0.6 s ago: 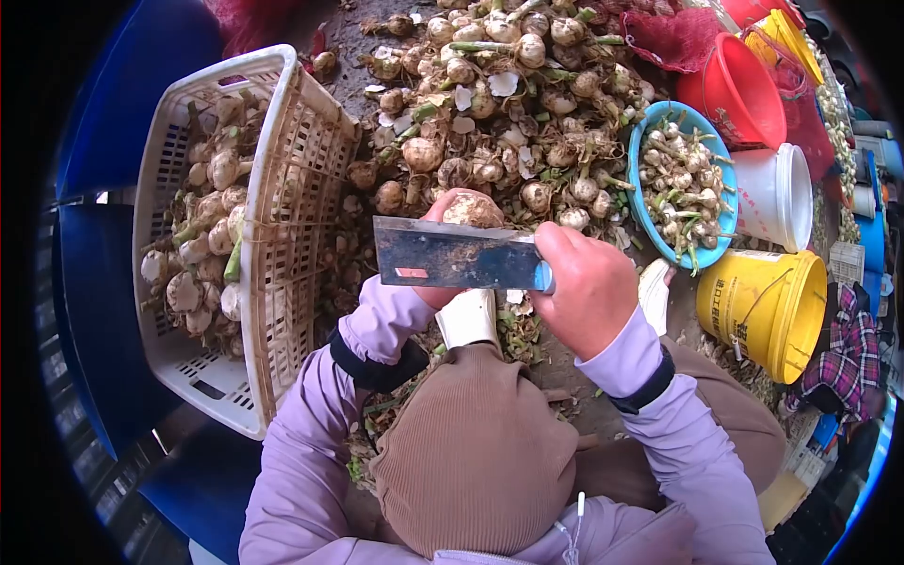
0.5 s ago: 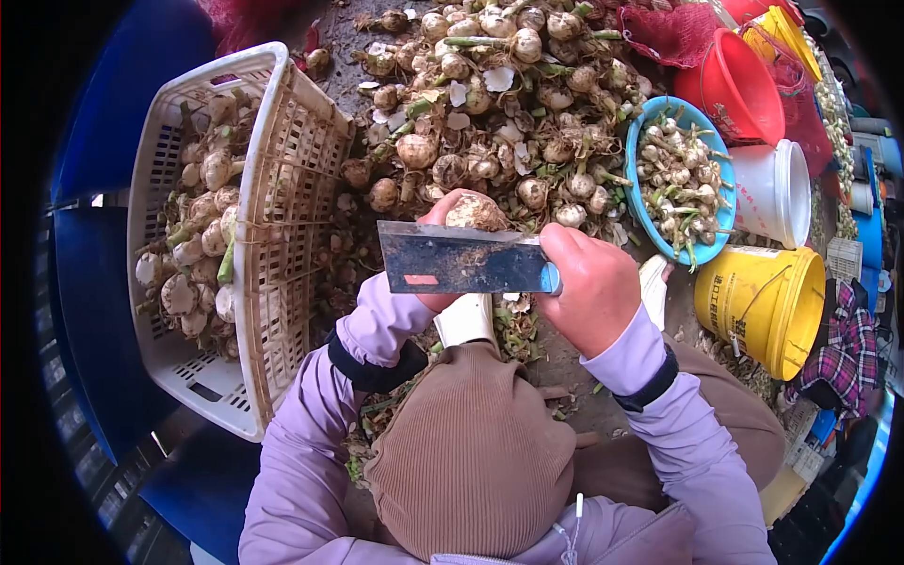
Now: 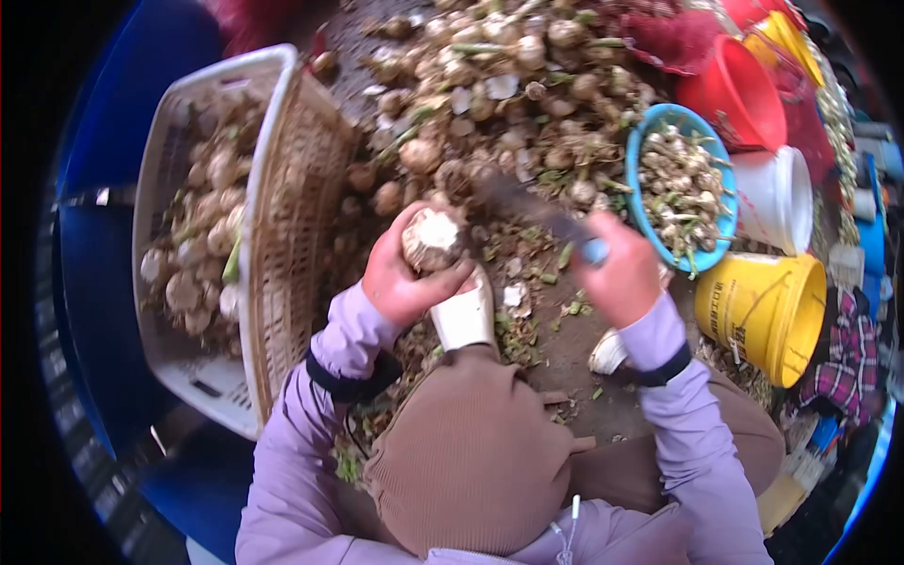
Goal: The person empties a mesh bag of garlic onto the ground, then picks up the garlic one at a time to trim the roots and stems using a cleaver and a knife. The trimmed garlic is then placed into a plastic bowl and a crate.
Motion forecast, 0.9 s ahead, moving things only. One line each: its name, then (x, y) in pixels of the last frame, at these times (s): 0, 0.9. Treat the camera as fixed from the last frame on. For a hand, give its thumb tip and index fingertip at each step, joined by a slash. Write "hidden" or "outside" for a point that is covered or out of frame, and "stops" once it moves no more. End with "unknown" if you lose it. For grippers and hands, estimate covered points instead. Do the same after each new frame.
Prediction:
cleaver with blue handle: (534, 210) (495, 277)
large garlic bulb: (432, 240) (456, 260)
left hand: (471, 273)/(458, 222) (484, 308)/(485, 251)
right hand: (580, 247)/(591, 240) (550, 266)/(558, 250)

